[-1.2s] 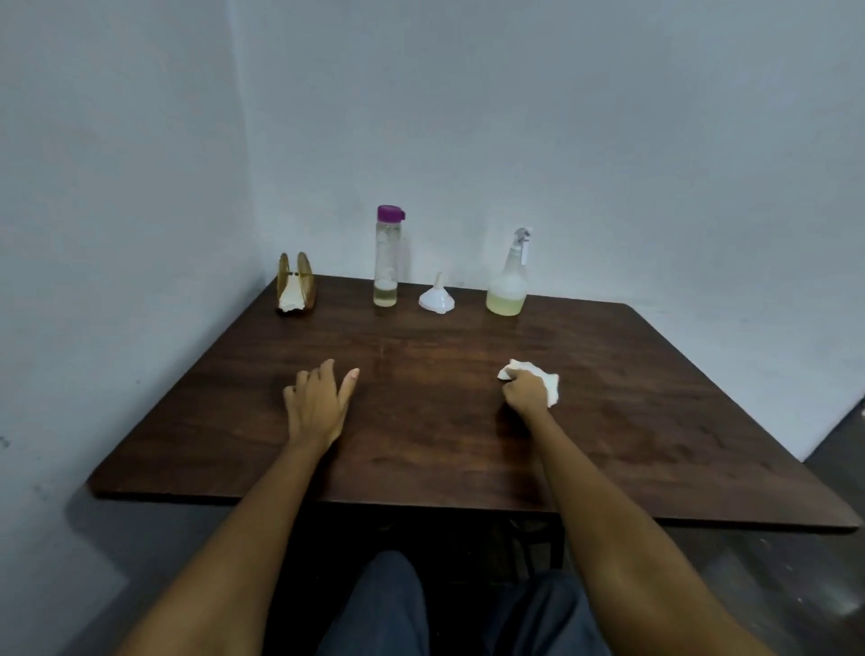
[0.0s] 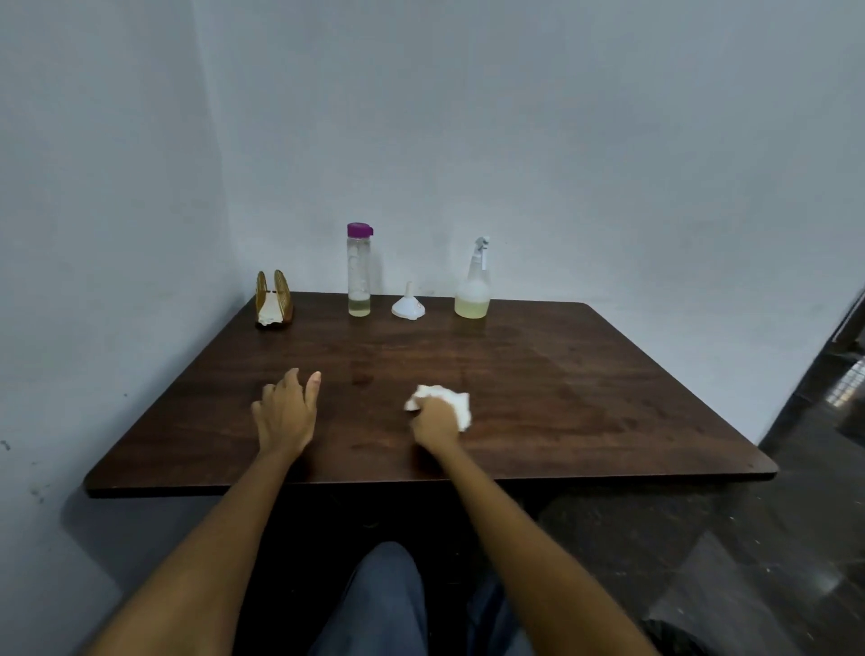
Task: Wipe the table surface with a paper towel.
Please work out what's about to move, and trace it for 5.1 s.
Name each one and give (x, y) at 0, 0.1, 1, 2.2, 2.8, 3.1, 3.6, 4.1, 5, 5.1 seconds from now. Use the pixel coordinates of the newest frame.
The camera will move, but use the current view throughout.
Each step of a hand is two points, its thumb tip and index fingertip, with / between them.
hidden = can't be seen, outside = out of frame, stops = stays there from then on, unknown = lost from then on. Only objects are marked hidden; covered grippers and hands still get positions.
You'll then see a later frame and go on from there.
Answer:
white paper towel: (442, 403) (371, 405) (425, 346) (575, 420) (577, 389) (515, 405) (378, 388) (463, 373) (455, 411) (379, 413)
left hand: (314, 376)/(293, 374) (292, 377)/(272, 377) (273, 359)/(249, 353) (545, 386)/(533, 377) (459, 366)/(455, 351) (341, 370)/(335, 356) (314, 364)/(309, 354) (282, 357)/(276, 348) (231, 379)/(226, 371) (216, 379)/(210, 371)
right hand: (421, 414)/(415, 407) (350, 424)/(341, 418) (417, 357)/(404, 350) (584, 396)/(573, 401) (597, 388)/(593, 379) (492, 410)/(478, 409) (400, 382)/(377, 382) (456, 385)/(442, 383) (433, 417)/(429, 419) (364, 417)/(360, 416)

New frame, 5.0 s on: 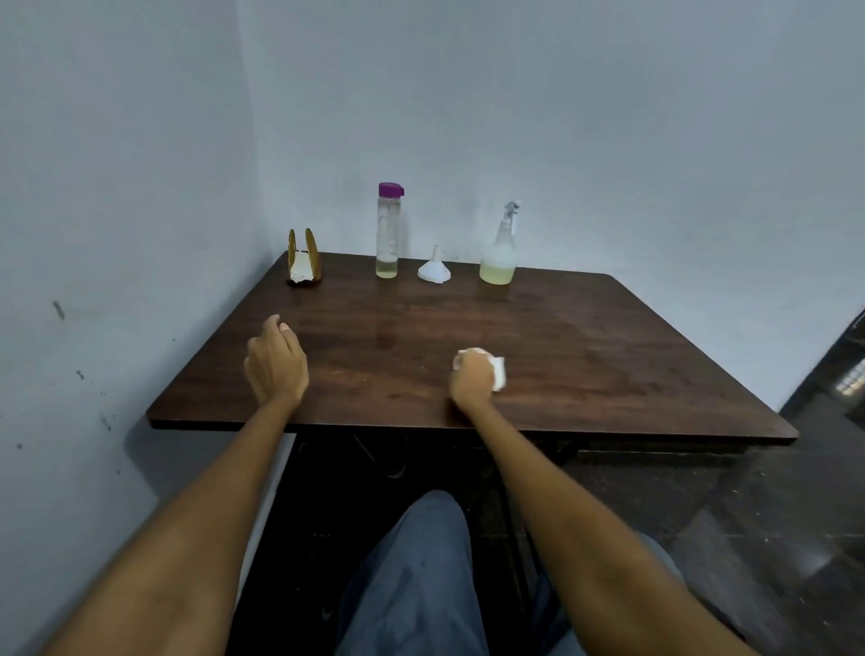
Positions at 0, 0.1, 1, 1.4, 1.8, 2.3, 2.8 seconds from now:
white paper towel: (487, 367) (415, 366) (428, 394) (563, 403) (725, 436) (807, 626) (762, 633)
left hand: (279, 325)/(272, 318) (266, 324)/(258, 318) (348, 320)/(336, 311) (433, 339)/(423, 330) (655, 401)/(645, 384) (728, 550)/(723, 531) (701, 576)/(693, 565)
right hand: (466, 372)/(461, 374) (401, 368)/(395, 368) (403, 444)/(420, 447) (574, 433)/(547, 404) (748, 466)/(729, 448) (837, 638)/(808, 615) (777, 638)/(774, 631)

